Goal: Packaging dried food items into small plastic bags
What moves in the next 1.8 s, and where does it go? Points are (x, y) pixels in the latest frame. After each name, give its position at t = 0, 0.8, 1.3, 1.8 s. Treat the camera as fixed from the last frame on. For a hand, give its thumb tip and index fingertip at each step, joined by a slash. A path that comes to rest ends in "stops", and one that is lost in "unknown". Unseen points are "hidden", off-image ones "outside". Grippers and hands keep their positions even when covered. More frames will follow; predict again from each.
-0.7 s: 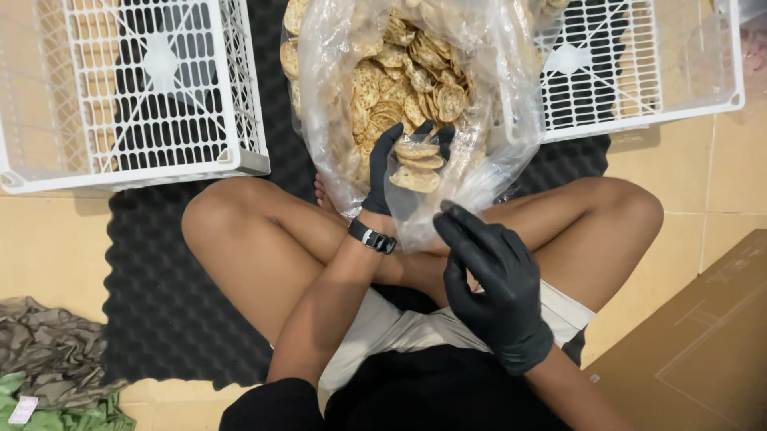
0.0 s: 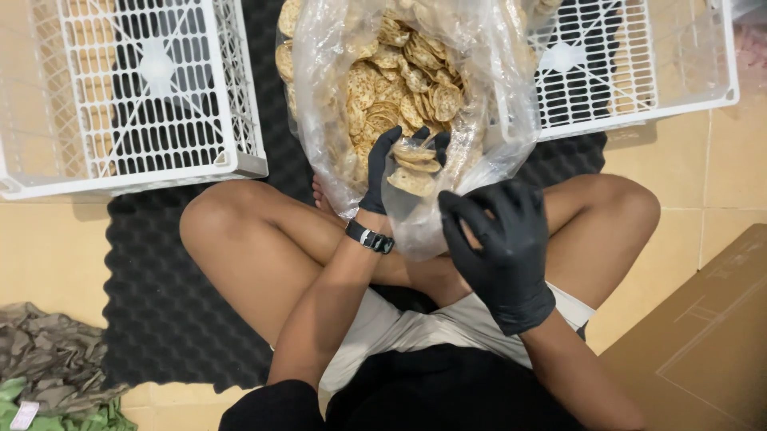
small clear plastic bag of chips: (416, 188) (408, 174) (390, 167) (378, 158)
left hand: (400, 128)/(430, 127) (385, 125)/(434, 122) (372, 125)/(411, 115) (354, 122)/(389, 109)
right hand: (448, 206)/(447, 199) (509, 143)/(505, 127) (452, 108)/(437, 91) (394, 70)/(363, 69)

